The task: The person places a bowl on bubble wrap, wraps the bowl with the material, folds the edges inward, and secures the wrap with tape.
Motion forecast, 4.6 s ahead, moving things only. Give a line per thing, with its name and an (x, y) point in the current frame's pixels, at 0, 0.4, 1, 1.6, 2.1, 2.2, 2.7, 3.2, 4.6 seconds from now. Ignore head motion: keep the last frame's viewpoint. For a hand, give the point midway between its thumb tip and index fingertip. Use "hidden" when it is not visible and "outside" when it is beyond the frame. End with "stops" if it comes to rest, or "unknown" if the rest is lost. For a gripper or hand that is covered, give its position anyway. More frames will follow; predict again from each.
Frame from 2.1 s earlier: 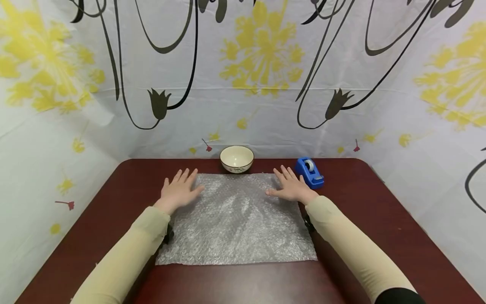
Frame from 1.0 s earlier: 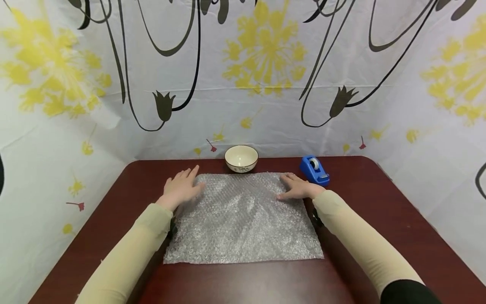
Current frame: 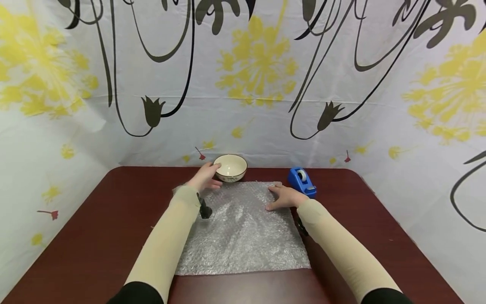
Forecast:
cream ceramic bowl: (230, 168) (230, 168) (230, 166) (231, 163) (233, 175) (235, 179) (237, 193) stops
bubble wrap sheet: (238, 226) (238, 226) (238, 226) (238, 226) (238, 226) (238, 226) (238, 226) (238, 226) (231, 216)
left hand: (221, 163) (221, 166) (222, 167) (222, 162) (223, 174) (224, 177) (225, 189) stops

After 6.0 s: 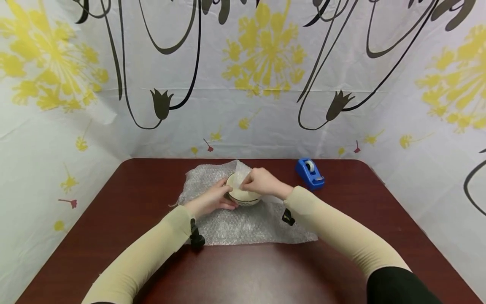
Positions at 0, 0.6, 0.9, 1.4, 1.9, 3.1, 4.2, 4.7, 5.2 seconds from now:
bubble wrap sheet: (240, 209) (239, 209) (240, 210) (239, 210) (239, 209) (231, 207) (226, 206) (225, 206) (223, 199)
left hand: (236, 184) (237, 182) (244, 183) (248, 198) (245, 200) (245, 201) (245, 199) (245, 169) (270, 194)
right hand: (246, 189) (249, 200) (245, 195) (245, 187) (281, 181) (272, 188) (267, 185) stops

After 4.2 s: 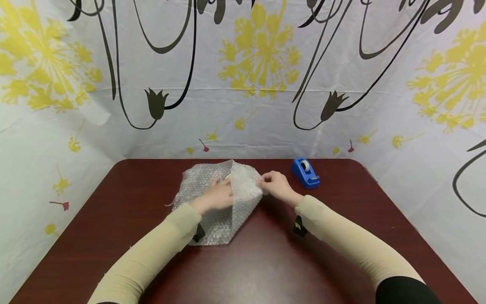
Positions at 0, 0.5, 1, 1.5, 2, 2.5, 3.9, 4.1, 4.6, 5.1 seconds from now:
bubble wrap sheet: (223, 206) (222, 206) (219, 199) (219, 198) (216, 198) (217, 202) (214, 204) (214, 203) (215, 204) (222, 209)
left hand: (241, 198) (242, 168) (267, 194) (266, 200) (264, 202) (253, 201) (205, 165) (205, 168) (222, 167) (246, 188)
right hand: (263, 184) (262, 184) (261, 182) (269, 181) (258, 199) (257, 203) (257, 207) stops

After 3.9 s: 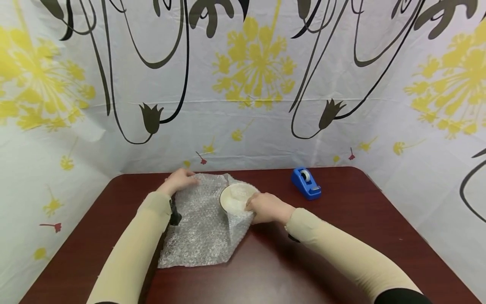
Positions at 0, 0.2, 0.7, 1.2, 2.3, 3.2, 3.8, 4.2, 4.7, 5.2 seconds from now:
bubble wrap sheet: (210, 218) (210, 217) (211, 219) (219, 223) (221, 222) (217, 223) (219, 223) (231, 213) (234, 207) (238, 201)
left hand: (201, 178) (201, 180) (217, 179) (243, 201) (240, 210) (195, 208) (217, 204) (233, 212) stops
right hand: (255, 220) (255, 220) (258, 219) (257, 219) (246, 221) (245, 221) (241, 222) (240, 219) (248, 222) (248, 218)

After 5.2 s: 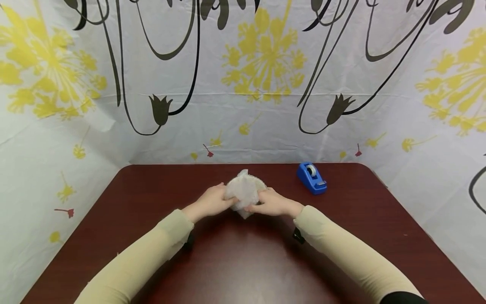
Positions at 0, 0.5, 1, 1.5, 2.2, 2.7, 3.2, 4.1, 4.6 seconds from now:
left hand: (238, 202) (244, 193) (244, 188) (242, 188) (247, 212) (251, 209) (258, 211) (254, 208) (250, 206)

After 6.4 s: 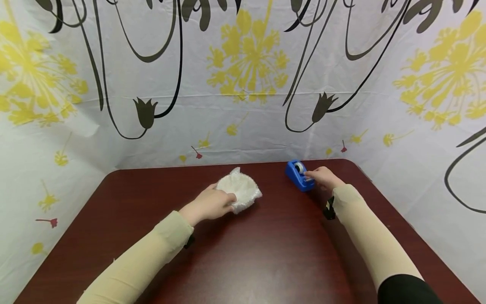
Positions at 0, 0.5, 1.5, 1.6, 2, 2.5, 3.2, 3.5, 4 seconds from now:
strip of clear tape: hidden (305, 174) (308, 176) (310, 177) (308, 180) (311, 185) (310, 184) (314, 190) (312, 191)
right hand: (310, 177) (309, 178) (316, 177) (316, 176) (317, 184) (316, 188) (316, 189) stops

